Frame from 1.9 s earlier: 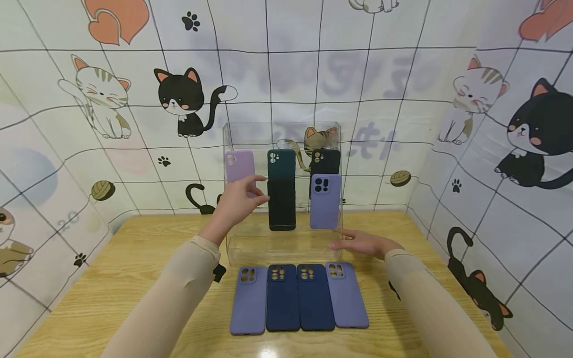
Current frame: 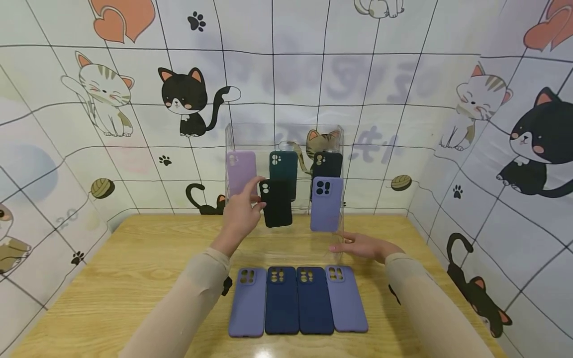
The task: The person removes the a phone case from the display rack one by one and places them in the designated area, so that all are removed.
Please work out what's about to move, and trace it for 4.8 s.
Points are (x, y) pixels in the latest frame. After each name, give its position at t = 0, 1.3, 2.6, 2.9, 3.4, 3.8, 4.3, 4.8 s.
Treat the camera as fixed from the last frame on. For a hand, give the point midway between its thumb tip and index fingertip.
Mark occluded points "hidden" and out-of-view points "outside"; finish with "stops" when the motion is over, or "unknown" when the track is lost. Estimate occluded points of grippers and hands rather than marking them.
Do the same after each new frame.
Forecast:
black phone case: (277, 203) (233, 235) (210, 291) (211, 296) (216, 298) (220, 299) (221, 299) (228, 304)
left hand: (269, 190) (219, 221) (203, 270) (204, 276) (210, 278) (214, 279) (213, 281) (215, 272)

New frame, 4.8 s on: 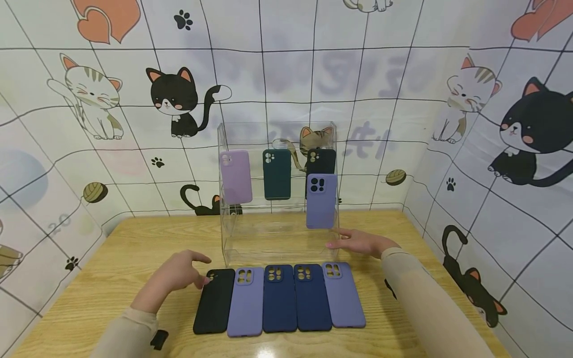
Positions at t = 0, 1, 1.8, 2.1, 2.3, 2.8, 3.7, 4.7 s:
lavender-blue phone case: (321, 201) (321, 201) (321, 201) (321, 201) (321, 201) (321, 202) (321, 195) (301, 196)
left hand: (211, 273) (272, 217) (311, 185) (317, 185) (317, 186) (316, 188) (314, 183) (292, 181)

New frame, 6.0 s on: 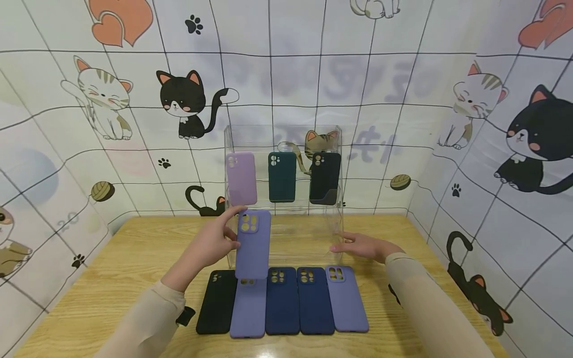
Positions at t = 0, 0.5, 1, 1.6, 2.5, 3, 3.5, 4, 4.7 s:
lavender-blue phone case: (253, 245) (226, 259) (189, 283) (179, 296) (185, 305) (185, 306) stops
left hand: (247, 226) (220, 239) (185, 261) (175, 277) (179, 286) (180, 286) (181, 285) (186, 267) (216, 245)

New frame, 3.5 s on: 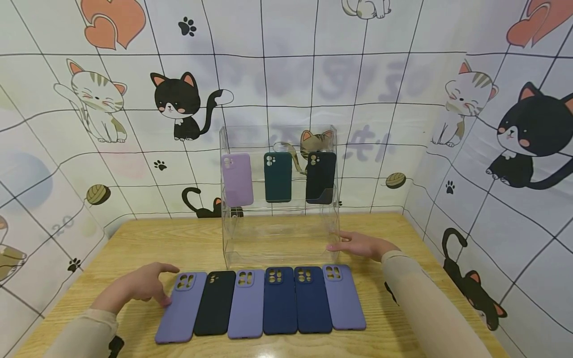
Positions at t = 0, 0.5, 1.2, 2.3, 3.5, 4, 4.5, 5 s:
black phone case: (321, 178) (321, 178) (321, 178) (321, 178) (321, 178) (321, 178) (322, 180) (322, 167)
left hand: (178, 287) (183, 269) (212, 246) (271, 211) (315, 164) (315, 166) (316, 167) (315, 156)

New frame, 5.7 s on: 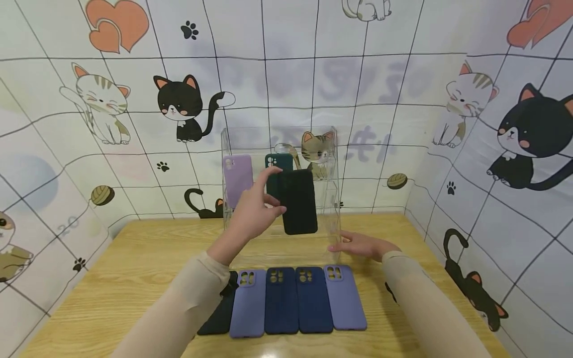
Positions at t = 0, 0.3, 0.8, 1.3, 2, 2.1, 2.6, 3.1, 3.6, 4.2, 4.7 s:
black phone case: (297, 202) (265, 225) (207, 262) (156, 297) (152, 308) (152, 308) (152, 309) (152, 309) (158, 310) hidden hidden
left hand: (287, 189) (253, 213) (195, 248) (147, 280) (147, 290) (148, 290) (146, 298) (158, 287) (215, 242) (240, 239) (241, 240)

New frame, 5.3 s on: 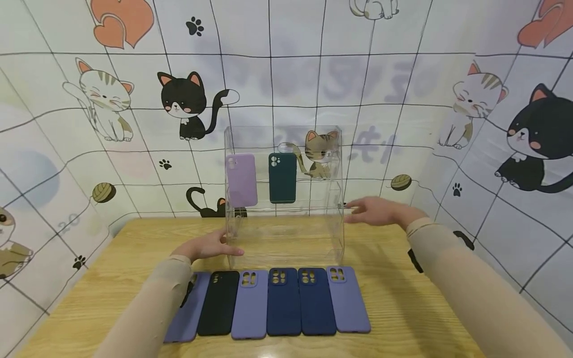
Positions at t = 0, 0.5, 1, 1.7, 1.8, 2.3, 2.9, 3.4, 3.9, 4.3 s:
dark green phone case: (283, 178) (283, 178) (283, 178) (283, 179) (283, 179) (284, 179) (292, 164) (312, 177) (343, 213) (371, 257)
right hand: (347, 213) (324, 158) (297, 156) (295, 167) (295, 168) (296, 168) (307, 153) (327, 164) (354, 199) (375, 236)

